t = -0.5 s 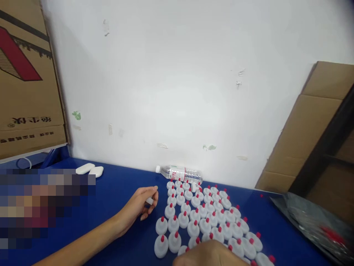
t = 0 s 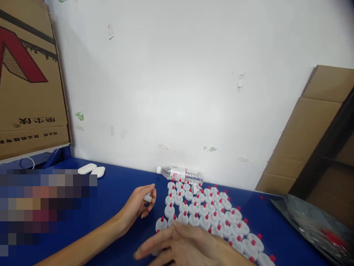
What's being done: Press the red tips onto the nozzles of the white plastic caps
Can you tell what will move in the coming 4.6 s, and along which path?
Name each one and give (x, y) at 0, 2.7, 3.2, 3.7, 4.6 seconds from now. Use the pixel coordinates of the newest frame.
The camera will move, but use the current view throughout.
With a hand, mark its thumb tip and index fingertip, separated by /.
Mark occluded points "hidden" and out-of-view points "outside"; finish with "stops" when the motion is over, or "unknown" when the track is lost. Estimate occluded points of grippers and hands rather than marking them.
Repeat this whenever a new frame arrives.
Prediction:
left hand: (159, 184)/(155, 197) (157, 211)/(151, 212) outside (170, 233)/outside (155, 250)/(159, 248)

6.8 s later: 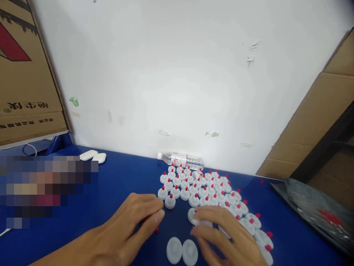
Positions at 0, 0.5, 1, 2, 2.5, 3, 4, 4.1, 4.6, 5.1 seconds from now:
white plastic cap: (204, 224) (202, 229) (200, 234) (187, 230) stops
white plastic cap: (193, 216) (193, 216) (193, 216) (194, 218) (190, 238) (199, 240) (192, 213) stops
white plastic cap: hidden hidden hidden hidden hidden hidden (207, 217) (207, 217) (206, 219) (205, 210)
left hand: (156, 214)/(165, 209) (152, 206)/(155, 215) (149, 219)/(157, 227) (150, 228)/(156, 229) (167, 241)/(171, 235) (157, 212)/(152, 234) (139, 224)/(140, 224) (138, 228)/(140, 228) (136, 225)/(139, 226) (145, 217)/(142, 222)
right hand: (203, 233)/(192, 235) (198, 226)/(195, 232) (200, 223)/(190, 219) (194, 225)/(188, 215) (193, 250)/(179, 249) (195, 245)/(185, 246) (211, 211)/(201, 202) (212, 209)/(203, 204) (210, 208)/(206, 216) (209, 211)/(204, 202)

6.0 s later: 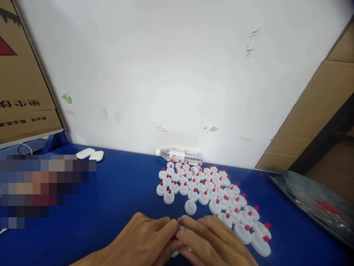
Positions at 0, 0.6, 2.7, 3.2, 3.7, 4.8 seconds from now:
white plastic cap: (184, 235) (213, 207) hidden (204, 215) stops
white plastic cap: hidden hidden hidden (185, 247) (205, 216) (201, 235)
right hand: (188, 238)/(179, 231) (209, 202)/(204, 199) unknown

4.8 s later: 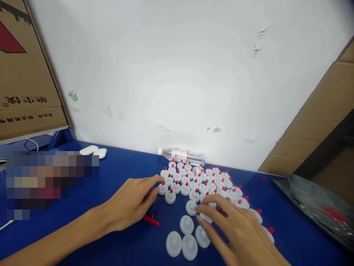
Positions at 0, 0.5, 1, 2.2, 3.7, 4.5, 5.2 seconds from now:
white plastic cap: (163, 188) (163, 190) (190, 239) hidden (217, 233) stops
white plastic cap: (170, 197) (170, 197) (170, 197) (170, 197) (171, 197) (189, 244) (189, 249)
left hand: (159, 188)/(164, 188) (162, 188)/(162, 190) (180, 239)/(173, 245) (182, 231)/(152, 256) (165, 204)/(178, 190) (172, 240)/(181, 247) (171, 235)/(183, 247)
right hand: (206, 219)/(196, 211) (207, 219)/(197, 213) (188, 252)/(185, 232) (207, 227)/(195, 216) (215, 212)/(215, 223) (188, 252)/(181, 223) unknown

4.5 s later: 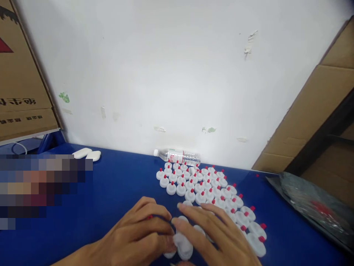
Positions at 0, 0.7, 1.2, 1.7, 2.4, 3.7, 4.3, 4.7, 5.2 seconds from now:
white plastic cap: (183, 245) (183, 250) (189, 225) (193, 207) (172, 215) stops
white plastic cap: hidden hidden hidden hidden hidden (186, 248) (210, 207) (218, 205) hidden
white plastic cap: hidden hidden hidden hidden hidden hidden hidden (209, 196) (185, 234)
left hand: (167, 241)/(175, 248) (165, 237)/(178, 248) (153, 197)/(147, 212) (157, 206)/(155, 218) (156, 203)/(159, 215) (166, 235)/(168, 249) (154, 202)/(154, 209) (157, 197)/(157, 208) (179, 262)/(170, 243)

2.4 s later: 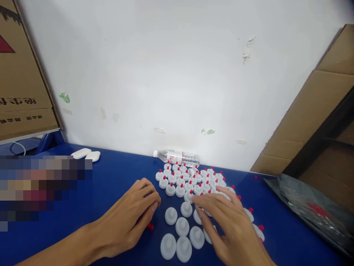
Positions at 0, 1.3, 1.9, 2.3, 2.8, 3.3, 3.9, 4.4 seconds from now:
white plastic cap: hidden (185, 249) (209, 208) (217, 207) hidden hidden hidden hidden
white plastic cap: hidden hidden hidden (208, 197) (184, 236) (182, 242) (215, 201) (211, 212)
left hand: (156, 204)/(158, 216) (165, 236)/(167, 250) (153, 203)/(153, 210) (156, 198)/(156, 209) (178, 263)/(169, 244) (172, 242)/(172, 254) (156, 197)/(150, 214) (156, 203)/(160, 208)
right hand: (203, 209)/(192, 199) (194, 242)/(179, 241) (211, 199)/(206, 194) (213, 196)/(213, 194) (188, 235)/(177, 234) unknown

